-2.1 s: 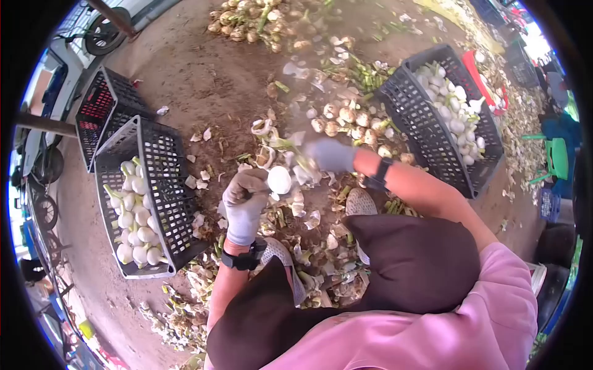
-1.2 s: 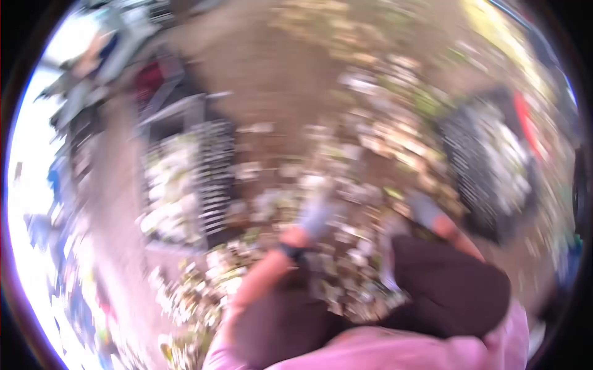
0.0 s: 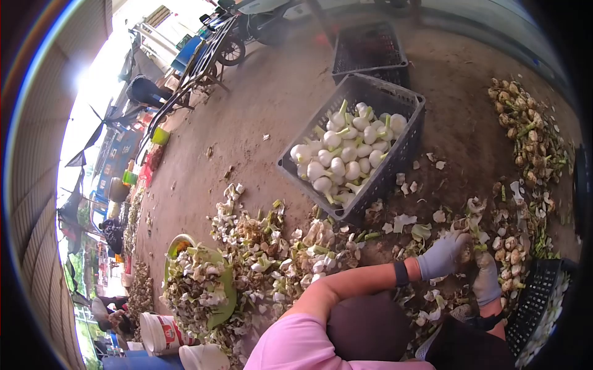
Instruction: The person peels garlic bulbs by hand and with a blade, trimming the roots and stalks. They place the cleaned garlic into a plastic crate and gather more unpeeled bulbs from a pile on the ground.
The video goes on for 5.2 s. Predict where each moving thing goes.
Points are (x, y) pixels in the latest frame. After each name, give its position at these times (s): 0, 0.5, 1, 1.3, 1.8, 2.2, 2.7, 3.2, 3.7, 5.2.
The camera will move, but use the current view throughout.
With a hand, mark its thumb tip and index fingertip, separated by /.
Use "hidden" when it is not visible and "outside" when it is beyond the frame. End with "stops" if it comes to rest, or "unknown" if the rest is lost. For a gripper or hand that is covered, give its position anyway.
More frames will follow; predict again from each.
large garlic bulb with green stalk: (466, 252) (453, 238) (461, 245) (463, 242) (451, 237) (472, 256) (478, 246) (399, 162) hidden hidden
garlic bulb with short stalk: (503, 303) (503, 303) (503, 303) (503, 303) (503, 303) (503, 303) (503, 303) (503, 303) (510, 297) (476, 253)
left hand: (460, 262)/(468, 237) (457, 236)/(461, 234) (463, 250)/(469, 231) (466, 243)/(470, 220) (460, 243)/(462, 239) (455, 251)/(463, 248) (454, 243)/(459, 237) (413, 182)/(423, 173) (467, 269)/(480, 238) (487, 263)/(487, 263)
right hand: (479, 250)/(471, 243) (475, 252)/(471, 240) (471, 251)/(469, 243) (473, 260)/(468, 249) (471, 263)/(468, 247) (523, 248)/(522, 245) (496, 257)/(501, 243) (490, 320)/(502, 309) (515, 292)/(511, 287) (489, 265)/(486, 260)

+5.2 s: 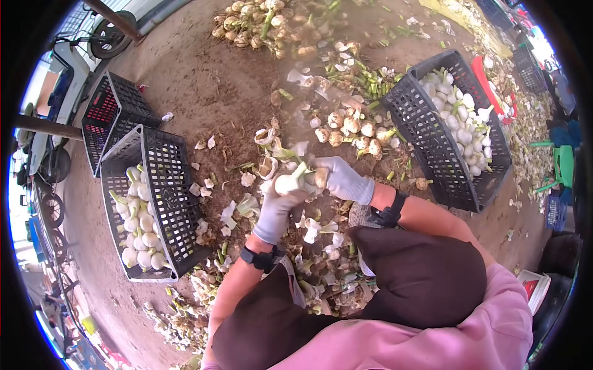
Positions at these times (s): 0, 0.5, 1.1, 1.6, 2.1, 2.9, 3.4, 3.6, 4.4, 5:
garlic bulb with short stalk: (286, 184) (280, 188) (274, 183) (461, 134) hidden hidden hidden hidden hidden hidden
small garlic bulb: (422, 184) (422, 184) (422, 184) (422, 184) (380, 182) (278, 180) (277, 171) (267, 180) (266, 188) (283, 173)
left hand: (297, 186)/(305, 180) (292, 191)/(289, 180) (267, 189)/(264, 178) (293, 192)/(291, 178) (312, 196)/(296, 171) (277, 197)/(261, 182) (267, 196)/(276, 179) (273, 192)/(255, 169) (250, 182)/(266, 180) (281, 179)/(279, 165)
right hand: (307, 180)/(302, 177) (309, 184)/(302, 177) (309, 212)/(295, 189) (446, 144)/(453, 121) (365, 172)/(360, 168) (287, 180)/(278, 179) (289, 178)/(282, 171) (278, 185)/(269, 186) (275, 188)/(268, 185) (305, 186)/(294, 148)

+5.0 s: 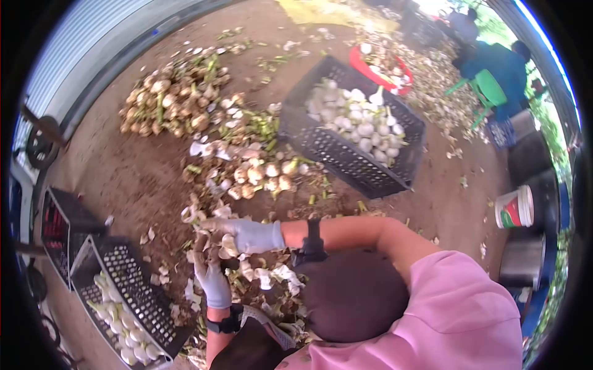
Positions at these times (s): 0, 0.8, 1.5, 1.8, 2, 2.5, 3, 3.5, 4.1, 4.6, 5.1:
large garlic bulb with stalk: hidden (353, 218) (184, 251) (107, 305) hidden hidden hidden (126, 352) (152, 223) (177, 244) hidden
garlic bulb with thick green stalk: hidden hidden hidden hidden hidden hidden hidden hidden hidden (217, 226) (251, 215)
left hand: (206, 248)/(201, 238) (230, 259)/(228, 248) (200, 260)/(169, 245) (123, 321)/(86, 316) unknown
right hand: (226, 247)/(205, 220) (363, 216)/(360, 210) (181, 236)/(174, 240) (98, 276)/(99, 292) (78, 326)/(56, 306) unknown

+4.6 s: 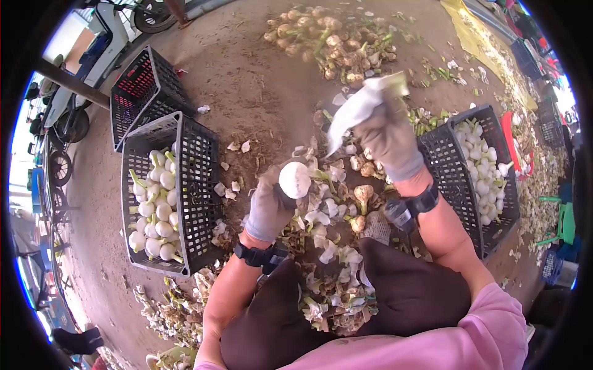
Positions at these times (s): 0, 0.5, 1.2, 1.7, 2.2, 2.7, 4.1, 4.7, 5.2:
garlic bulb with thick green stalk: (363, 193) (365, 195) (306, 182) (314, 188) (313, 186) (311, 187) (314, 180) (312, 194) (189, 167)
left hand: (271, 164)/(296, 163) (281, 184)/(292, 168) (324, 192)/(297, 168) (330, 203)/(305, 178) (325, 198)/(311, 171) (318, 197)/(310, 182) (309, 191)/(297, 169) (293, 204)/(295, 197) (209, 191)/(210, 174)
right hand: (390, 89)/(371, 88) (371, 196)/(359, 194) (348, 175)/(335, 169) (330, 189)/(319, 182) (329, 185)/(321, 182) (330, 195)/(321, 186) (329, 197)/(318, 185) (362, 140)/(358, 131) (371, 207)/(357, 182)

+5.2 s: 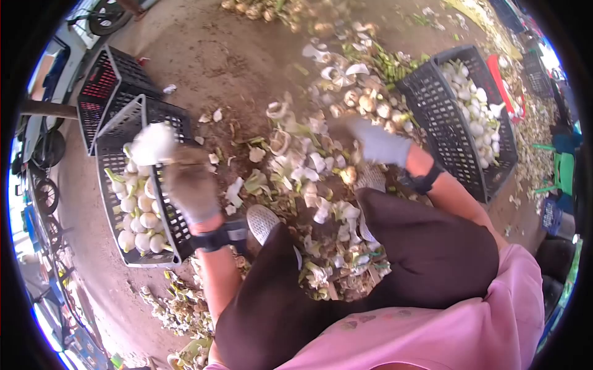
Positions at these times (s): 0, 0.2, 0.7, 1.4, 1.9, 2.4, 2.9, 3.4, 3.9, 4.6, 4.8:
garlic bulb with thick green stalk: (153, 144) (123, 167) hidden hidden hidden hidden hidden hidden hidden hidden hidden
round yellowish garlic bulb: (348, 174) (343, 173) (288, 145) (289, 152) (290, 128) (285, 125) (285, 151) (266, 150) (359, 132) hidden hidden
small garlic bulb with short stalk: hidden hidden hidden hidden hidden hidden hidden hidden hidden (370, 97) (325, 125)
left hand: (178, 165)/(176, 146) (218, 148)/(224, 133) (305, 151)/(279, 132) (272, 129)/(306, 145) (291, 143)/(278, 124) (285, 150)/(278, 117) (279, 161)/(287, 126) (250, 130)/(277, 133) (313, 129)/(334, 130) (324, 150)/(309, 122) (337, 143)/(311, 106)
right hand: (360, 154)/(340, 128) (355, 182)/(335, 177) (306, 136)/(293, 127) (315, 149)/(304, 133) (311, 154)/(299, 145) (310, 156)/(300, 140) (311, 153)/(288, 122) (346, 91)/(324, 83) (356, 139)/(347, 112) (373, 103)/(360, 93) (346, 109)/(333, 103)

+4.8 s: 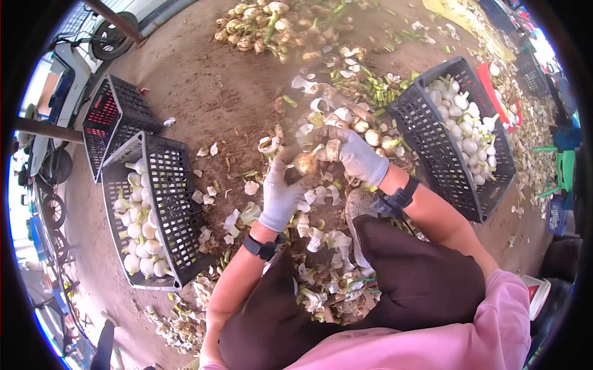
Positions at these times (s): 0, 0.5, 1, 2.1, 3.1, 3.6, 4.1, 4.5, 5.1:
small garlic bulb with short stalk: (306, 164) (285, 175) (279, 178) (266, 180) (266, 191) (264, 192) (264, 184) (443, 106) hidden
left hand: (318, 181)/(293, 145) (297, 184)/(274, 165) (274, 175)/(287, 165) (267, 195)/(265, 167) (271, 209)/(270, 171) (249, 189)/(269, 168) (254, 184)/(255, 160) (291, 176)/(288, 157) (288, 186)/(289, 177)
right hand: (325, 147)/(313, 141) (302, 161)/(293, 163) (298, 172)/(290, 169) (294, 194)/(277, 155) (283, 170)/(279, 158) (298, 157)/(288, 154) (317, 191)/(303, 166) (452, 113)/(416, 94) (361, 108)/(358, 103)

